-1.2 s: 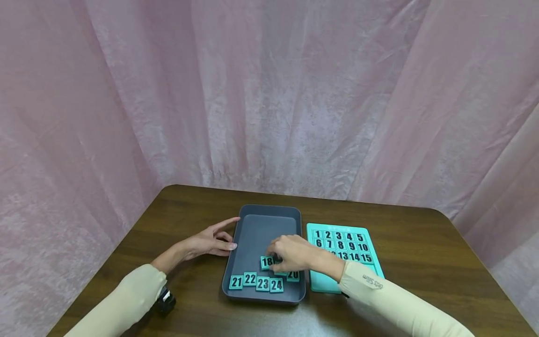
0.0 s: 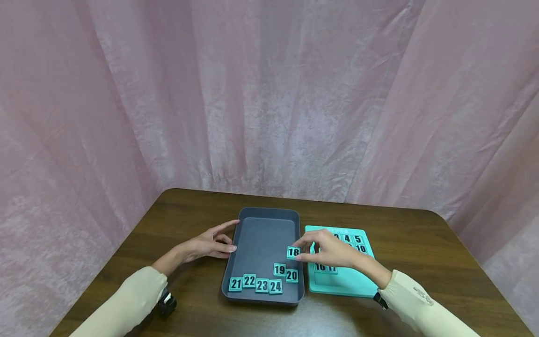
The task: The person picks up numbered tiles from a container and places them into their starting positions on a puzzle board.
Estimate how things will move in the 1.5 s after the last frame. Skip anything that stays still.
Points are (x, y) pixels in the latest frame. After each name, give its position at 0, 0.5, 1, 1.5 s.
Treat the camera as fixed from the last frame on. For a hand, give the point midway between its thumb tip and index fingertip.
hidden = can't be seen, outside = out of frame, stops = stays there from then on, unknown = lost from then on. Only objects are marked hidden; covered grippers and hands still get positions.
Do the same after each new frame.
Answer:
teal number 18 tile: (293, 253) (319, 260) (339, 269) (346, 268)
right hand: (292, 253) (317, 260) (337, 269) (343, 269)

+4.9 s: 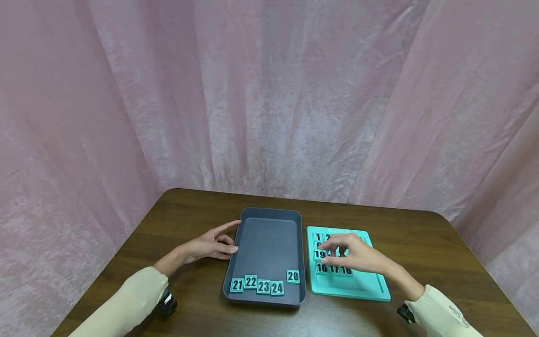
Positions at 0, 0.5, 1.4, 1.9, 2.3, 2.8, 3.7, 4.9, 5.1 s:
teal number 19 tile: (320, 255) (344, 264) (360, 272) stops
teal number 20 tile: (293, 276) (293, 276) (293, 276) (293, 276) (293, 276) (293, 276) (289, 269) (314, 251) (328, 249)
right hand: (318, 255) (341, 264) (355, 271) (352, 270) (346, 261) (296, 261) (286, 270) (312, 252) (326, 251)

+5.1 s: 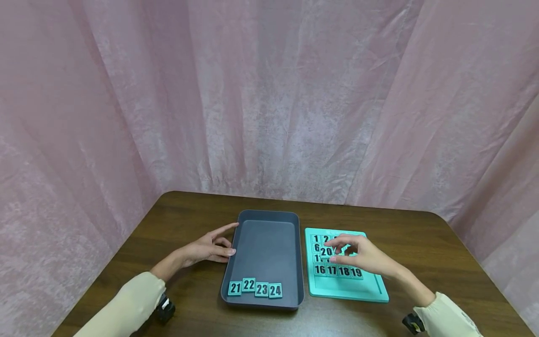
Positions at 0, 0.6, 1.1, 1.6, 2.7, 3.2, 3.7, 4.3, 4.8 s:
teal number 20 tile: (326, 252) (359, 265) (370, 272) stops
teal number 21 tile: (235, 288) (235, 288) (235, 288) (235, 288) (235, 288) (235, 288) (244, 290) (269, 275) (301, 271)
right hand: (324, 253) (358, 266) (368, 271) (365, 271) (241, 280) (235, 289) (243, 290) (265, 277) (298, 271)

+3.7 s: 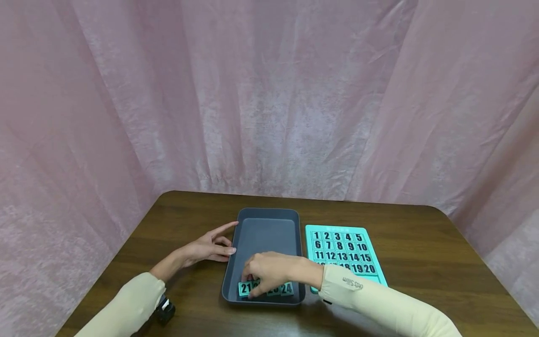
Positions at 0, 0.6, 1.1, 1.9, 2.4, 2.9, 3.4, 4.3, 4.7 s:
teal number 21 tile: (245, 289) (269, 274) (302, 269) (329, 276) (324, 277) stops
right hand: (244, 290) (266, 276) (299, 269) (325, 277) (320, 278) (318, 270) (273, 271) (256, 290) (256, 282)

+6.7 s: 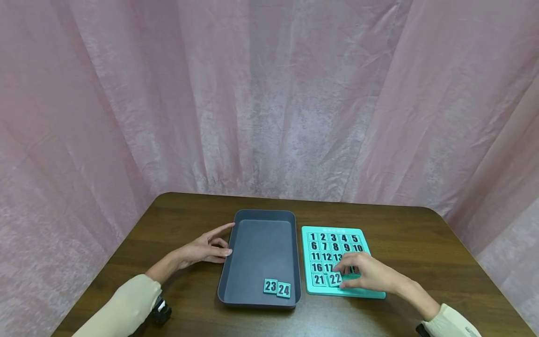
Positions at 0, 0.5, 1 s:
right hand: (333, 280) (329, 280) (322, 268)

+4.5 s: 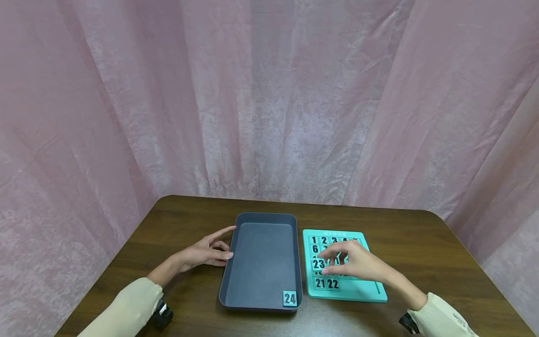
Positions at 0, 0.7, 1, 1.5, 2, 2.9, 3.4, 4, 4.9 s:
teal number 23 tile: (318, 264) (344, 279) (348, 282) (346, 284) (346, 284) hidden hidden hidden hidden
teal number 24 tile: (290, 299) (290, 299) (290, 299) (290, 299) (290, 299) (290, 298) (290, 297) (283, 286) (285, 277)
right hand: (316, 265) (343, 280) (345, 282) (344, 284) (335, 271) (283, 296) (287, 298) (282, 289) (280, 278)

